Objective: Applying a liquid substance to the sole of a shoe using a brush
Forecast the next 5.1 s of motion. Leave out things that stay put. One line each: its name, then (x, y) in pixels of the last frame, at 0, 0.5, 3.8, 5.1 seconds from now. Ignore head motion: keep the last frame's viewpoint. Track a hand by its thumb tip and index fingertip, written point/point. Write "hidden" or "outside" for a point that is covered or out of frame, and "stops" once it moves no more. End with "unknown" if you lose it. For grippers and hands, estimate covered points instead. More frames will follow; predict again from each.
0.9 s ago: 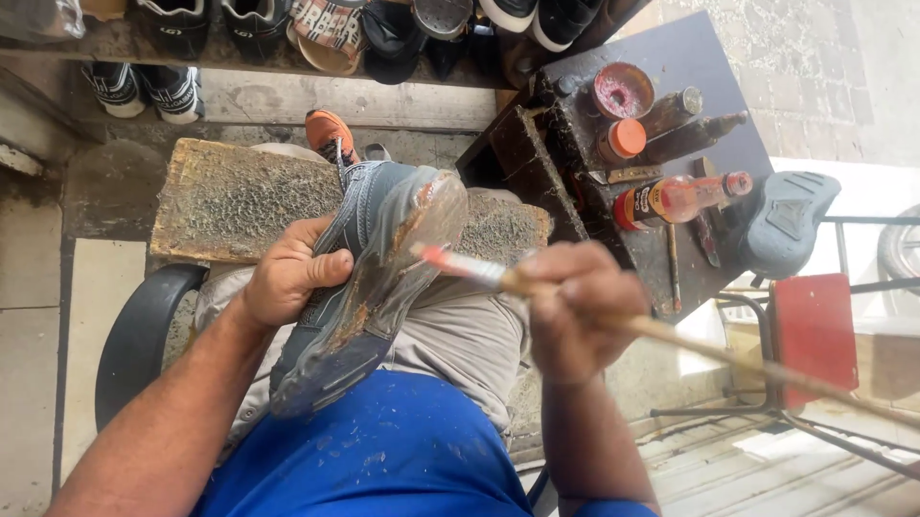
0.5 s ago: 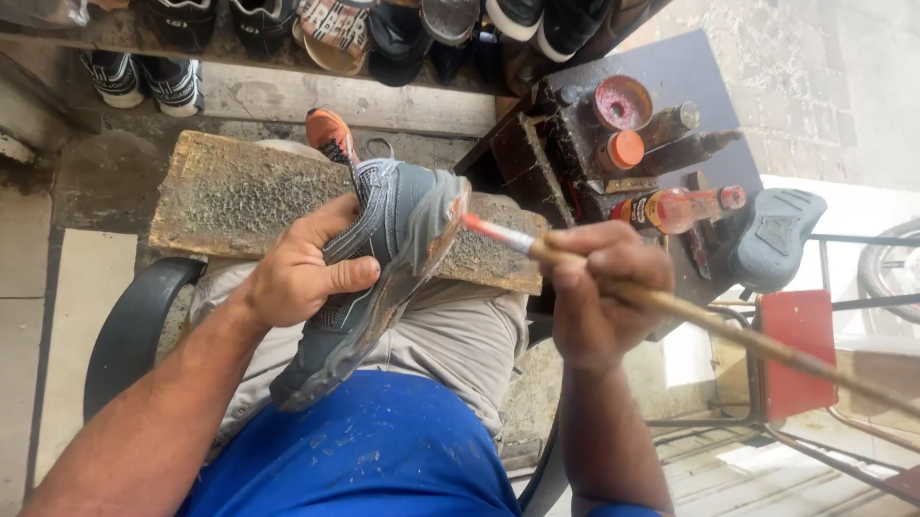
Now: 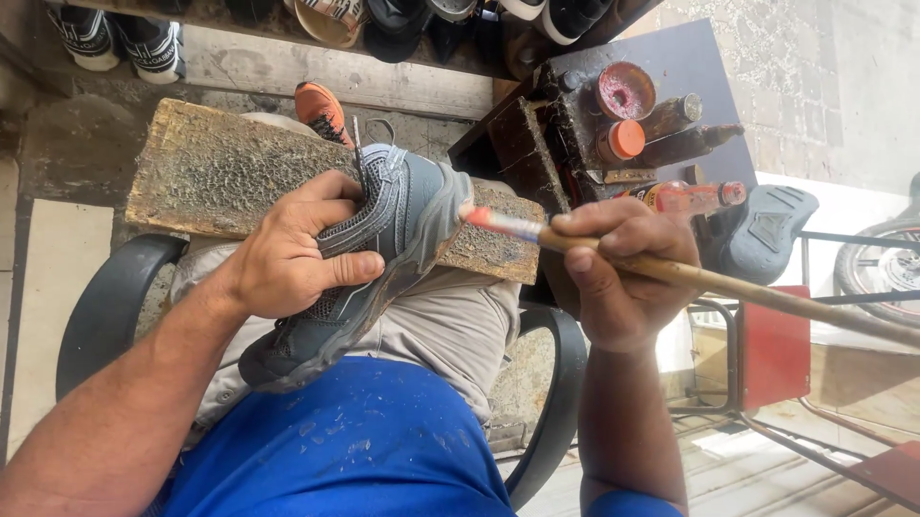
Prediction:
gray sneaker: (367, 266) (363, 270) (339, 271) (397, 194)
long wooden paintbrush: (697, 279) (677, 329) outside (612, 293)
left hand: (384, 259)/(359, 246) (394, 245)/(363, 243) (318, 228)/(333, 218) (414, 206)/(374, 142)
right hand: (585, 252)/(622, 249) (534, 291)/(569, 296) outside (539, 283)/(549, 269)

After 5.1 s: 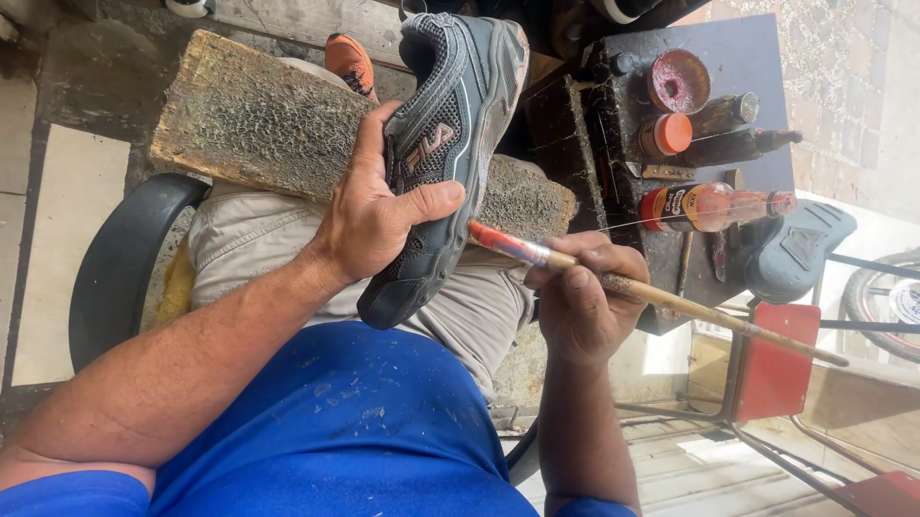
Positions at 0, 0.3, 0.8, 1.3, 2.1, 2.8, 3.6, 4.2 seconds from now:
gray sneaker: (443, 165) (442, 166) (440, 169) (428, 161) (444, 173) (437, 194) (439, 190) (430, 165)
long wooden paintbrush: (658, 297) (682, 310) (672, 321) (666, 360) (697, 335) (670, 375) (678, 303) (671, 329)
left hand: (461, 180)/(425, 106) (459, 185)/(419, 105) (453, 193)/(412, 111) (444, 176)/(397, 104) (454, 198)/(420, 119) (431, 187)/(425, 157) (440, 180)/(424, 143) (444, 184)/(403, 112)
right hand: (580, 277)/(593, 264) (580, 278)/(596, 270) (566, 293)/(582, 282) (543, 310)/(561, 310) (570, 289)/(586, 288) (534, 302)/(557, 312) (556, 279)/(575, 280) (549, 299)/(567, 297)

